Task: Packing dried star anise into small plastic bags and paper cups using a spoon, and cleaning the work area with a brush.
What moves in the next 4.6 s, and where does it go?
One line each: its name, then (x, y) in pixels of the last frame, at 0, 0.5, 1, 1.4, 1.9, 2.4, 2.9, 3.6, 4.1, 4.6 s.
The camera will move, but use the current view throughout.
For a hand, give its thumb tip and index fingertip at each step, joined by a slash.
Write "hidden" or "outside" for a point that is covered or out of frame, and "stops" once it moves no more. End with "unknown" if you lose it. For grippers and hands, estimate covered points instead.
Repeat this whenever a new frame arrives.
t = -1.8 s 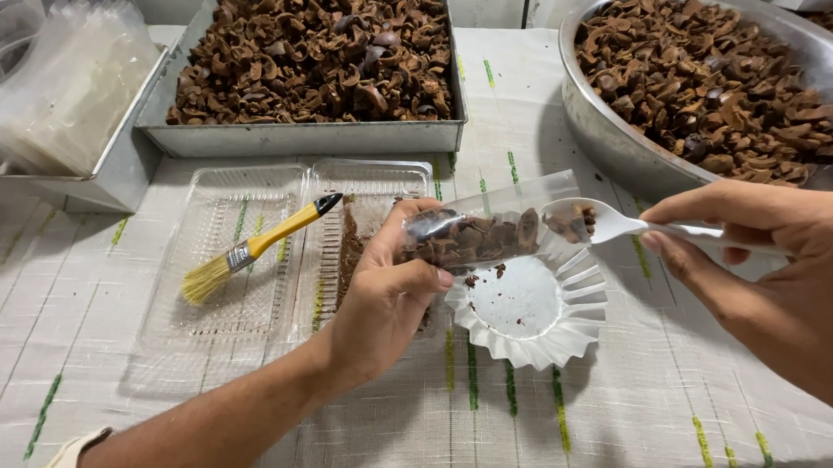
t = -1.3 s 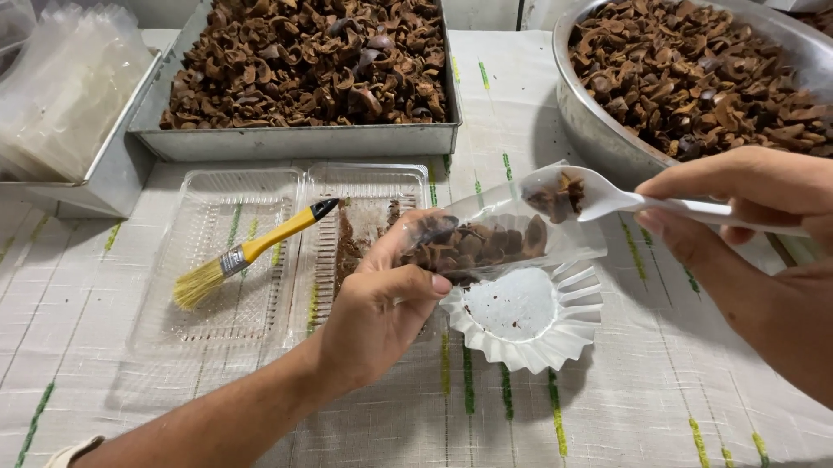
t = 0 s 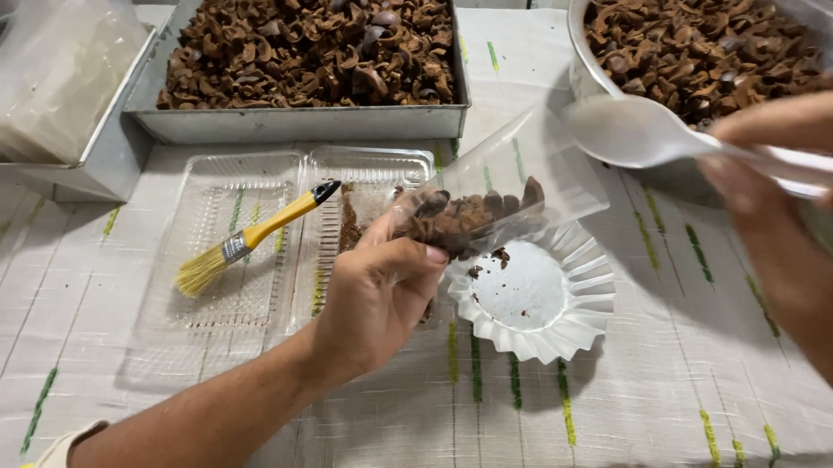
small clear plastic bag of star anise: (501, 198) (499, 202) (500, 212) (504, 212) (506, 212) (513, 218) (507, 211) (532, 245) stops
white plastic spoon: (696, 144) (562, 248) (547, 256) (559, 262) (557, 310) (535, 330) (521, 302) (539, 283) (519, 295) (521, 289)
left hand: (436, 260)/(445, 195) (439, 259)/(450, 218) (446, 261)/(461, 211) (447, 264)/(460, 217) (449, 261)/(457, 215) (459, 271)/(457, 222) (451, 265)/(450, 211) (479, 296)/(473, 243) (480, 293)/(471, 238) (476, 289)/(470, 237)
right hand: (722, 153)/(709, 122) (604, 279)/(582, 253) (580, 280)/(544, 256) (602, 296)/(564, 262) (594, 329)/(570, 307) (610, 388)/(557, 320) (571, 355)/(536, 296) (604, 337)/(557, 284) (583, 343)/(532, 294) (564, 322)/(533, 294)

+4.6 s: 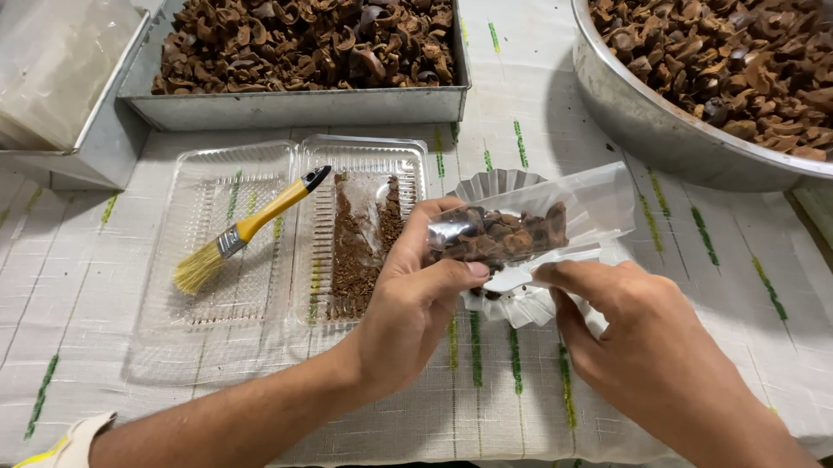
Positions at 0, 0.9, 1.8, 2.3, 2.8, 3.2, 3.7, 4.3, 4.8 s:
small clear plastic bag of star anise: (531, 224) (517, 210) (521, 212) (511, 204) (505, 200) (512, 205) (512, 208) (516, 197) (510, 202)
white plastic spoon: (523, 274) (543, 300) (528, 298) (555, 282) (719, 232) (710, 189) (698, 184) (626, 245) (519, 263)
left hand: (477, 274)/(471, 222) (467, 260)/(462, 216) (470, 262)/(465, 215) (460, 263)/(453, 203) (445, 267)/(439, 197) (452, 269)/(449, 205) (450, 270)/(453, 210) (449, 255)/(454, 199) (456, 263)/(450, 208)
right hand: (567, 307)/(535, 280) (573, 322)/(550, 306) (559, 323)/(533, 295) (575, 307)/(558, 284) (753, 244)/(728, 226) (749, 206)/(722, 183) (732, 203)/(708, 179) (671, 263)/(634, 245) (588, 291)/(534, 253)

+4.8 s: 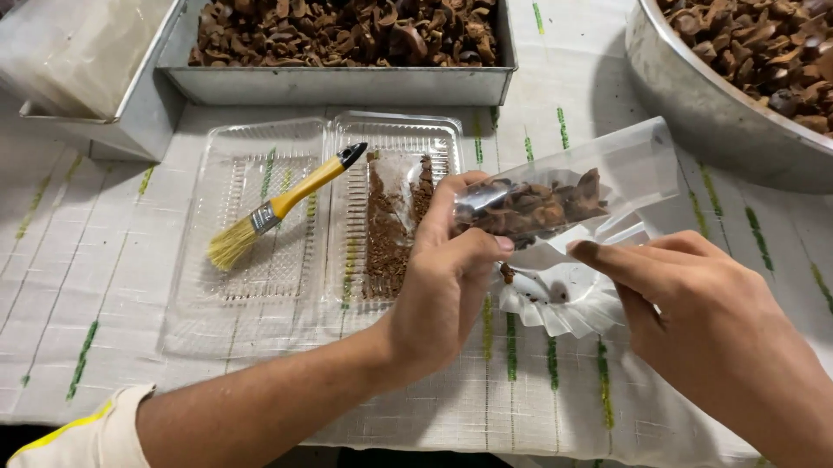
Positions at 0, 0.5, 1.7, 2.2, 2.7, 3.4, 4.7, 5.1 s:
small clear plastic bag of star anise: (565, 190) (568, 187) (589, 192) (589, 197) (588, 200) (587, 203) (581, 176) (565, 165)
white plastic spoon: (560, 255) (574, 287) (623, 315) (587, 311) (584, 282) (590, 260) (793, 102) (682, 132)
left hand: (504, 251)/(498, 193) (507, 246)/(501, 191) (520, 247)/(513, 192) (516, 248)/(516, 198) (518, 251)/(513, 197) (518, 251)/(514, 195) (508, 242)/(504, 189) (522, 230)/(496, 167)
right hand: (634, 288)/(578, 245) (654, 310)/(591, 279) (644, 318)/(629, 307) (605, 321)/(586, 312) (611, 297)/(587, 275) (625, 287)/(601, 260) (827, 103)/(825, 120) (605, 212)/(555, 153)

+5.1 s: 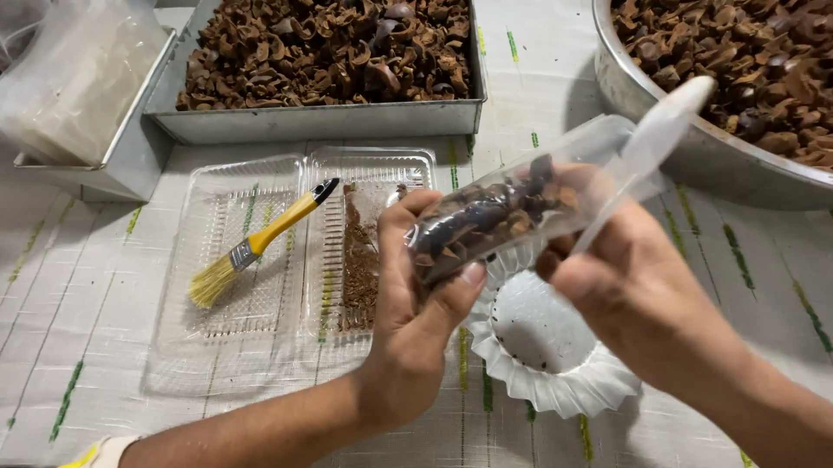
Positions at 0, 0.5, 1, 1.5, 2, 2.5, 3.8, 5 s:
small clear plastic bag of star anise: (521, 205) (649, 161) (715, 181) (730, 126) (705, 138) (701, 147) (630, 154) (665, 190)
white plastic spoon: (631, 172) (785, 150) outside outside outside outside (768, 163) (824, 258)
left hand: (478, 273)/(455, 209) (517, 292)/(484, 194) (583, 276)/(576, 243) (582, 262)/(611, 212) (579, 258)/(585, 272) (603, 271)/(601, 267) (598, 275)/(588, 185) (624, 332)/(634, 286)
right hand: (559, 253)/(519, 190) (592, 239)/(593, 160) (729, 214)/(660, 175) (763, 131)/(691, 115) (713, 138)/(698, 125) (715, 145)/(676, 135) (621, 245)/(583, 155) (641, 307)/(606, 200)

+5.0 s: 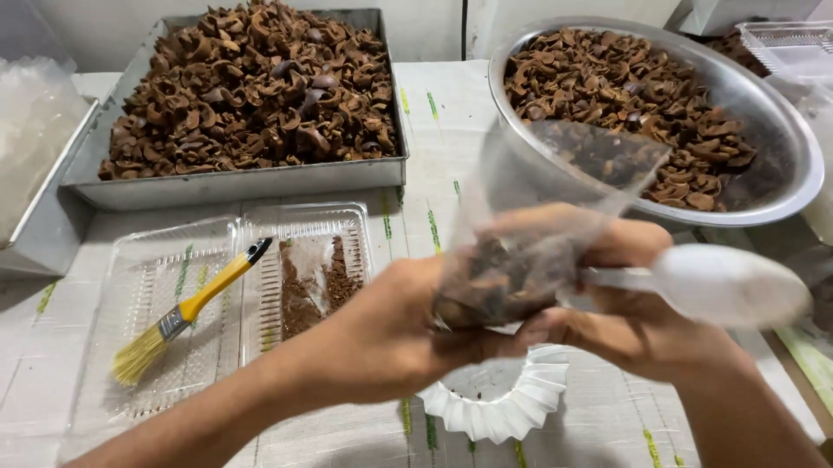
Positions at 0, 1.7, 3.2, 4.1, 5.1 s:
white plastic spoon: (653, 279) hidden (294, 283) (469, 278) (425, 292)
fluted silver cup: (492, 374) (499, 360) (272, 127) (364, 165) (362, 149)
yellow-handled paintbrush: (189, 309) (189, 309) (189, 309) (189, 309) (343, 308)
clear plastic clamshell container: (241, 312) (241, 312) (242, 327) (369, 318) (369, 317)
left hand: (518, 356)/(526, 315) (461, 337)/(451, 304) (186, 88)/(140, 129) (297, 133)/(266, 159) (294, 133)/(310, 149)

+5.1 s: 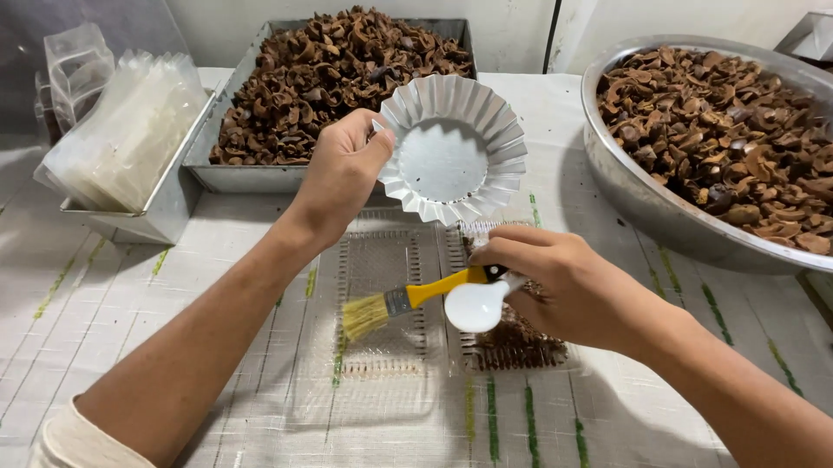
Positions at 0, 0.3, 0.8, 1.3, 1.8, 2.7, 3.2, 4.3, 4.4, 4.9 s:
white plastic spoon: (498, 290) (579, 344) (681, 262) (631, 315) (649, 326) (649, 340) (681, 335) (640, 334) (633, 349) (672, 368)
fluted silver cup: (448, 151) (459, 160) (504, 189) (503, 188) (501, 188) (520, 202) (516, 192) (509, 181) (507, 182) (517, 183)
yellow-handled paintbrush: (416, 295) (447, 290) (564, 167) (533, 199) (523, 241) (556, 211) (595, 205) (577, 229) (561, 248) (557, 253)
left hand: (394, 131)/(405, 147) (407, 139)/(413, 154) (446, 167)/(452, 186) (452, 173)/(469, 169) (452, 180)/(467, 169) (472, 195)/(489, 174) (460, 193)/(472, 175) (451, 190)/(463, 159) (450, 187)/(462, 156) (459, 195)/(471, 159)
right hand: (524, 287)/(474, 265) (542, 297)/(528, 265) (615, 201)/(632, 185) (549, 244)/(558, 204) (560, 281)/(540, 233) (595, 275)/(574, 214) (628, 261)/(610, 207) (616, 275)/(587, 228) (607, 291)/(576, 251) (597, 301)/(569, 254)

